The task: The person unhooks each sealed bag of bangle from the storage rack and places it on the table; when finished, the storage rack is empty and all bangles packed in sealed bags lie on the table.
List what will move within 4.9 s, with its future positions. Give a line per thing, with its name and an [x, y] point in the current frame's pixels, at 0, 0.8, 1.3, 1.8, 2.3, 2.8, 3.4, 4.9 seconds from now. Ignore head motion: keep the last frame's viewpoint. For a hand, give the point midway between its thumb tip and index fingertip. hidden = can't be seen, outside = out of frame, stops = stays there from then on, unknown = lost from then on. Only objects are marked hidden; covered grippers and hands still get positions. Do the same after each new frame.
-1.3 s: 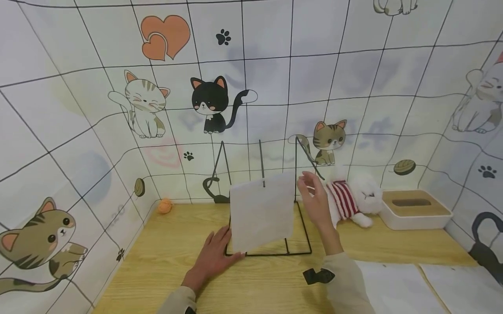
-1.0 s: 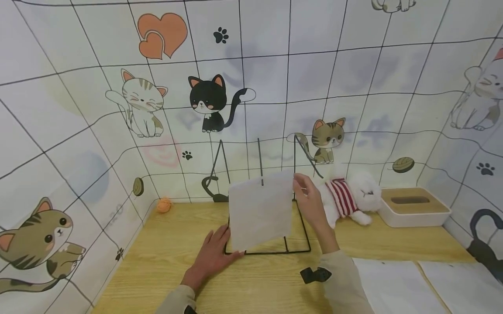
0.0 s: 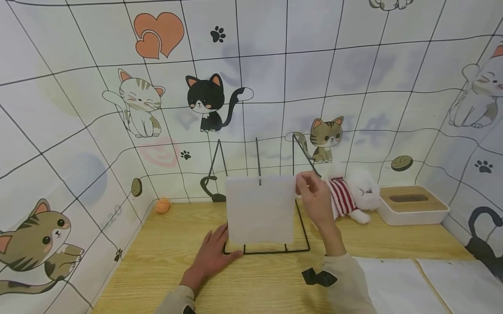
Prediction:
right hand: [300, 180] [299, 179] [296, 180] [292, 181] [288, 182] [289, 185] stops

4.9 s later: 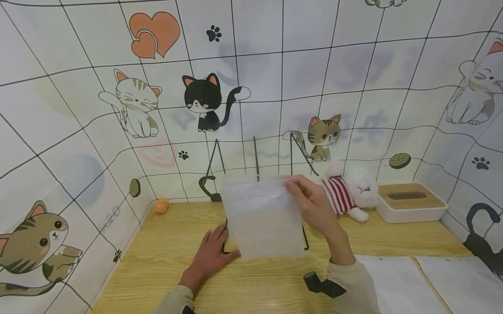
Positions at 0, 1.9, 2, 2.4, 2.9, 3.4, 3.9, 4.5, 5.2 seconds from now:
sealed plastic bag with pale bangle: [263, 218] [264, 244] [264, 245] [274, 257] [285, 278] [292, 276] [294, 269] [299, 267] [313, 271]
right hand: [288, 186] [280, 206] [277, 210] [285, 222] [303, 241] [316, 234] [316, 223] [321, 227] [329, 231]

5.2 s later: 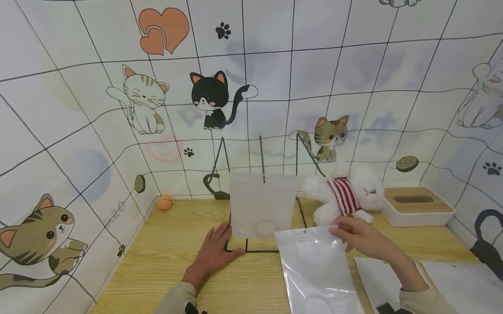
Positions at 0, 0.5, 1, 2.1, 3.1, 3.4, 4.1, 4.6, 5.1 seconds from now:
sealed plastic bag with pale bangle: [317, 273] [322, 281] [324, 285] [325, 286] [327, 286] [316, 288] stops
right hand: [335, 233] [339, 245] [341, 253] [351, 262] [348, 256] [346, 248] [340, 229] [332, 219] [312, 207]

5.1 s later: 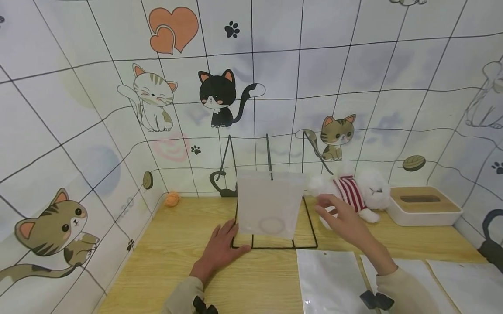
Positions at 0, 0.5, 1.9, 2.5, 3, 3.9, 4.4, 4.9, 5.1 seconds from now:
sealed plastic bag with pink bangle: [270, 205] [270, 205] [268, 205] [276, 211] [272, 207] [272, 210] [270, 220] [267, 237] [266, 247]
right hand: [318, 205] [307, 193] [301, 184] [305, 187] [304, 190] [305, 190] [304, 197] [297, 208] [294, 212]

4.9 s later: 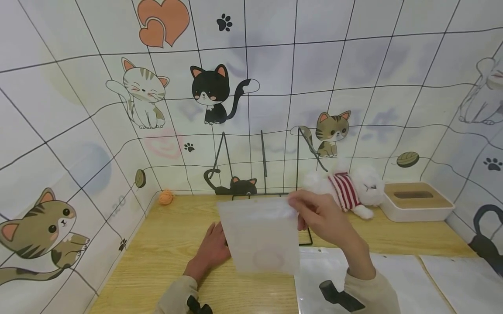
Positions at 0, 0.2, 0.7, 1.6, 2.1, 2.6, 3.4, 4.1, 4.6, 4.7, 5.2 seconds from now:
sealed plastic bag with pink bangle: [262, 235] [260, 245] [259, 252] [260, 252] [262, 254] [262, 260] [264, 272] [264, 278] [264, 283] stops
right hand: [291, 206] [288, 210] [285, 214] [285, 212] [286, 216] [286, 223] [289, 238] [293, 250] [294, 257] [294, 259] [293, 262]

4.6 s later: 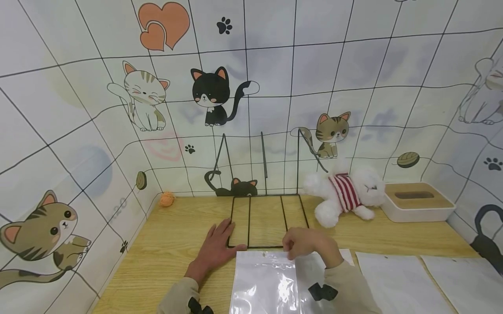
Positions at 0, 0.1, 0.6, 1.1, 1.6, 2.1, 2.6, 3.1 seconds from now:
right hand: [295, 258] [295, 260] [294, 263] [292, 261] [283, 243] [280, 221] [279, 214] unknown

